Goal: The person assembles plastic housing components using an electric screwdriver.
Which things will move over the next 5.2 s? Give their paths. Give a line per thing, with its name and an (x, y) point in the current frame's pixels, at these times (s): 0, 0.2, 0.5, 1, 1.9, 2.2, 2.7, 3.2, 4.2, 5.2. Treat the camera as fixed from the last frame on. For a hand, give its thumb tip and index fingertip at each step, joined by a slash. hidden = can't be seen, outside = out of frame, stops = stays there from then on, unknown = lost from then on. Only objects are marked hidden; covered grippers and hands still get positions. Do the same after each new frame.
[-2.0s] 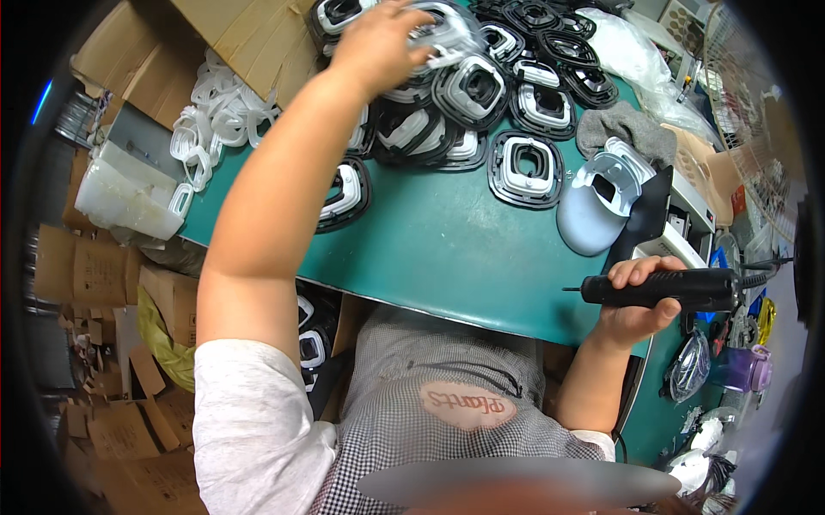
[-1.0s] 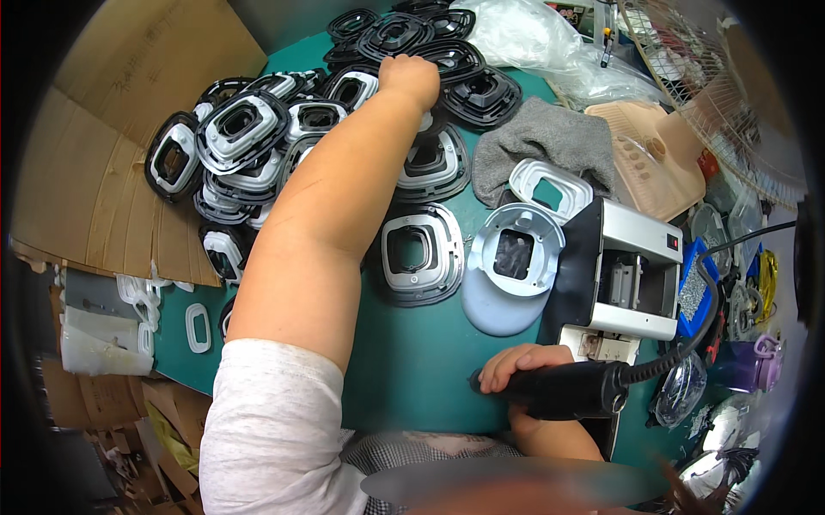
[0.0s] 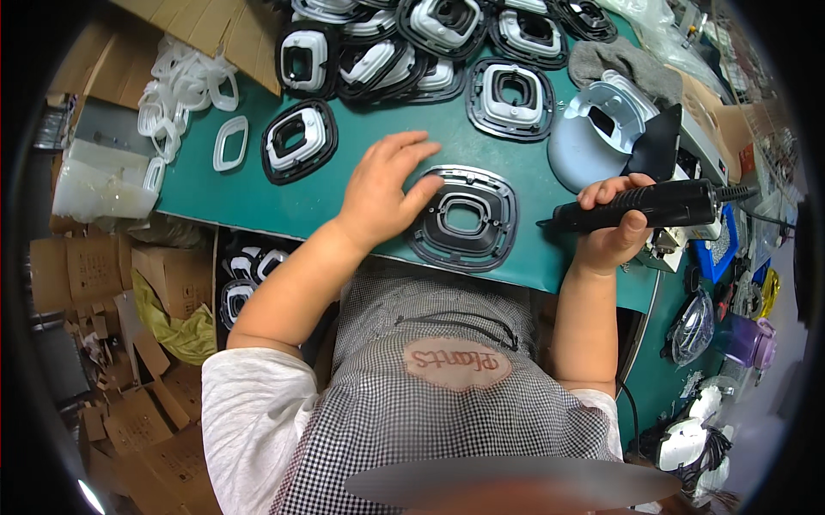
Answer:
black electric screwdriver: (638, 207) (632, 209) (639, 211) (640, 201) (635, 206) (636, 206) (710, 292) (738, 310) (665, 246) (737, 301)
black plastic housing base: (464, 216) (476, 218) (504, 221) stops
white plastic ring frame: (231, 143) (231, 143) (231, 143) (225, 140) (487, 209) (488, 212) (518, 224) stops
left hand: (434, 186)/(434, 149) (460, 257)/(472, 218) (454, 227)/(460, 187) (229, 162)/(223, 158) (467, 194)/(459, 189) (472, 234)/(477, 181) (473, 246)/(485, 183) (499, 255)/(517, 195) stops
right hand: (639, 222)/(634, 171) (647, 218)/(642, 173) (653, 216)/(643, 174) (654, 205)/(643, 166) (648, 210)/(640, 172) (647, 207)/(637, 169) (735, 355)/(741, 264) (755, 345)/(758, 277) (667, 297)/(655, 194) (764, 339)/(761, 268)

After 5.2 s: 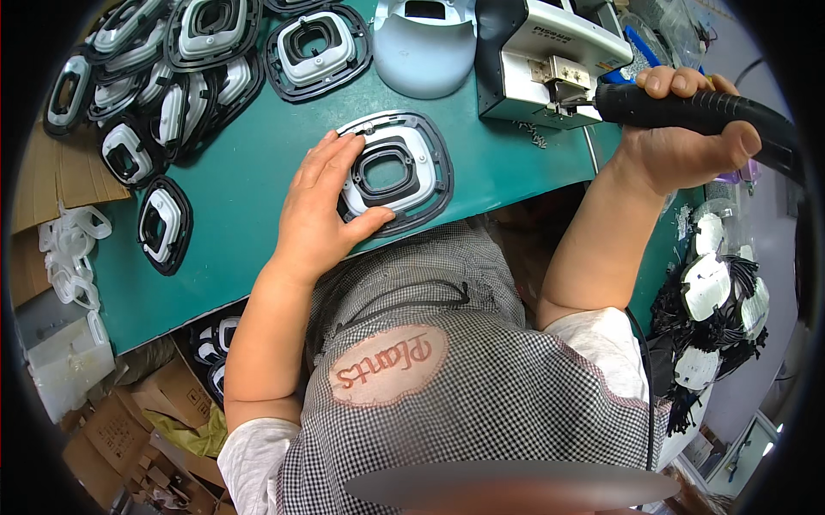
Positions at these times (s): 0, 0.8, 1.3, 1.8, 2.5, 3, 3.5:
black electric screwdriver: (696, 118) (501, 129) (373, 114) (351, 106) (607, 124) (507, 76) (520, 78)
black plastic housing base: (392, 173) (392, 173) (392, 173) (392, 173) (284, 93) hidden hidden
white plastic ring frame: (392, 169) (392, 169) (392, 169) (392, 169) (299, 83) hidden hidden
left hand: (383, 211)/(361, 140) (369, 207)/(339, 145) (377, 207)/(344, 144) (382, 208)/(347, 144) (294, 153)/(273, 130) unknown
right hand: (758, 155)/(704, 67) (657, 221)/(479, 16) (377, 173)/(333, 58) (316, 213)/(300, 87) (685, 202)/(603, 37) (523, 110)/(486, 43) (497, 130)/(481, 59)

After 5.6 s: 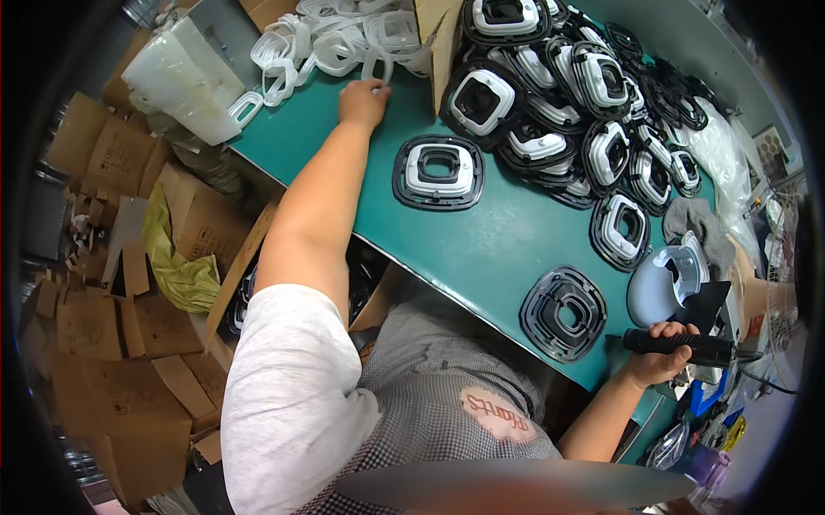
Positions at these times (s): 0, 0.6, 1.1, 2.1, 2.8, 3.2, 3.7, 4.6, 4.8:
black electric screwdriver: (679, 346) (677, 349) (681, 350) (680, 351) (696, 400) (713, 436) (712, 429) stops
white plastic ring frame: (376, 70) (505, 222) (570, 294) (572, 316) (584, 335) stops
left hand: (391, 88)/(380, 79) (444, 228)/(463, 237) (543, 253)/(553, 262) (593, 305)/(605, 275) (546, 329)/(591, 302) unknown
right hand: (687, 354)/(689, 323) (685, 356)/(689, 325) (685, 357)/(688, 325) (684, 359)/(688, 327) (705, 432)/(718, 379) (721, 460)/(735, 419) (722, 447)/(732, 409) stops

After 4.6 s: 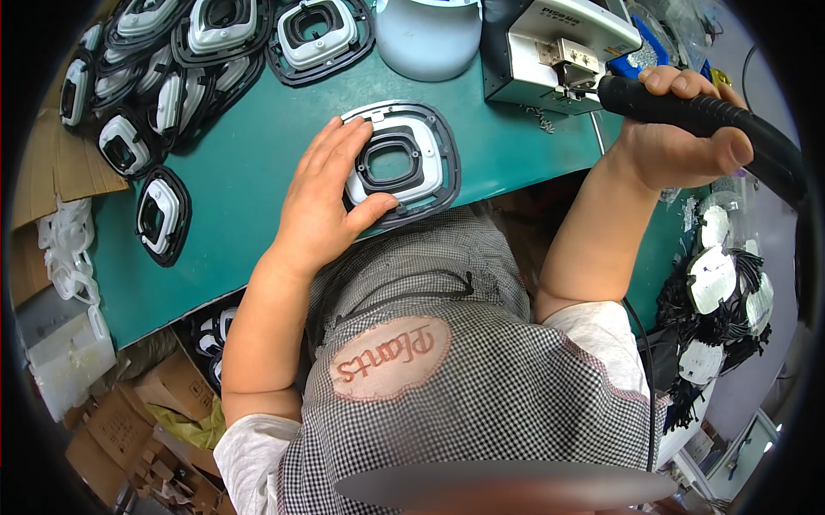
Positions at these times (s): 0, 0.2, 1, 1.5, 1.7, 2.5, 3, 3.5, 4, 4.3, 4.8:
black electric screwdriver: (699, 121) (698, 117) (575, 110) (565, 88) (578, 110) (711, 107) (669, 105) (431, 125) (364, 97) (396, 101) (627, 118)
black plastic housing base: (397, 162) (397, 162) (397, 162) (397, 162) (397, 162) (397, 162) (397, 162) (397, 162) (397, 162) (397, 162) (421, 153)
right hand: (750, 165)/(713, 72) (746, 148)/(706, 70) (625, 251)/(531, 44) (550, 156)/(467, 32) (524, 189)/(476, 44) (755, 134)/(711, 62) (736, 150)/(666, 41) (559, 241)/(384, 51) (348, 180)/(314, 58) (374, 171)/(348, 45) (706, 225)/(621, 29)

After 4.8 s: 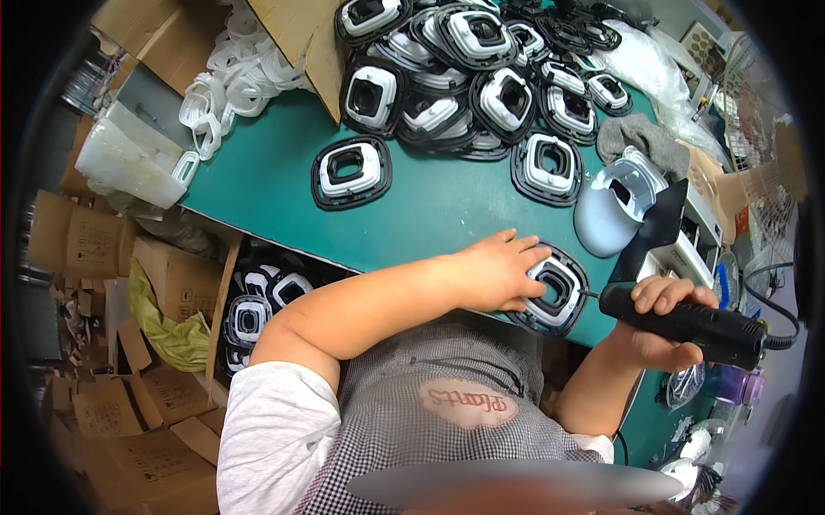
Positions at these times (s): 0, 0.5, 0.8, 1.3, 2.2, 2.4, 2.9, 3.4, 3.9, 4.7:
black electric screwdriver: (683, 322) (684, 307) (665, 282) (655, 295) (650, 293) (654, 287) (649, 279) (649, 270) stops
black plastic housing base: (547, 288) outside outside outside outside outside outside outside outside hidden
white plastic ring frame: (548, 286) outside outside outside outside outside outside outside outside hidden
black plastic housing base: (557, 35) (557, 35) (557, 35) (569, 35) (582, 174) (526, 258) stops
white plastic ring frame: hidden hidden hidden hidden hidden hidden hidden (285, 61) (274, 65) (432, 217)
left hand: (518, 308)/(541, 288) (457, 8)/outside outside (584, 60)/(581, 41) (545, 203)/(572, 156) (498, 302)/(516, 256) (373, 156)/(364, 133) (303, 68)/(292, 55) (275, 85)/(263, 77) (432, 253)/(412, 234)
right hand: (696, 374)/(701, 284) (696, 342)/(693, 276) (668, 309)/(661, 260) (632, 304)/(642, 266) (625, 312)/(642, 264) (643, 310)/(651, 259) (651, 289)/(654, 249) (657, 271)/(659, 243) (659, 266)/(658, 240) (651, 276)/(653, 242)

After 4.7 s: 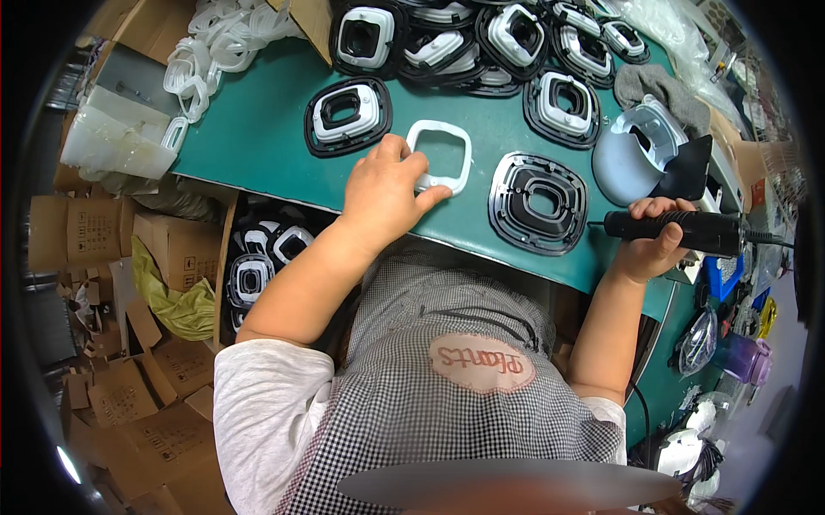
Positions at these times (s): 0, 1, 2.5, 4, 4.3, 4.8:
black electric screwdriver: (673, 229) (676, 232) (679, 234) (690, 276) stops
black plastic housing base: (538, 203) (538, 203) (545, 207) (552, 201) (551, 203) (553, 196)
white plastic ring frame: (438, 157) (540, 188) (550, 202) (559, 192) (556, 203) (556, 195)
left hand: (439, 196)/(416, 175) (507, 211)/(508, 198) (523, 237)/(552, 174) (535, 226)/(552, 164) (533, 233)/(553, 171) (540, 227)/(545, 165)
right hand: (678, 233)/(678, 197) (676, 237)/(679, 200) (675, 237)/(681, 203) (717, 332)/(722, 251) (716, 337)/(722, 255) (717, 341)/(724, 258)

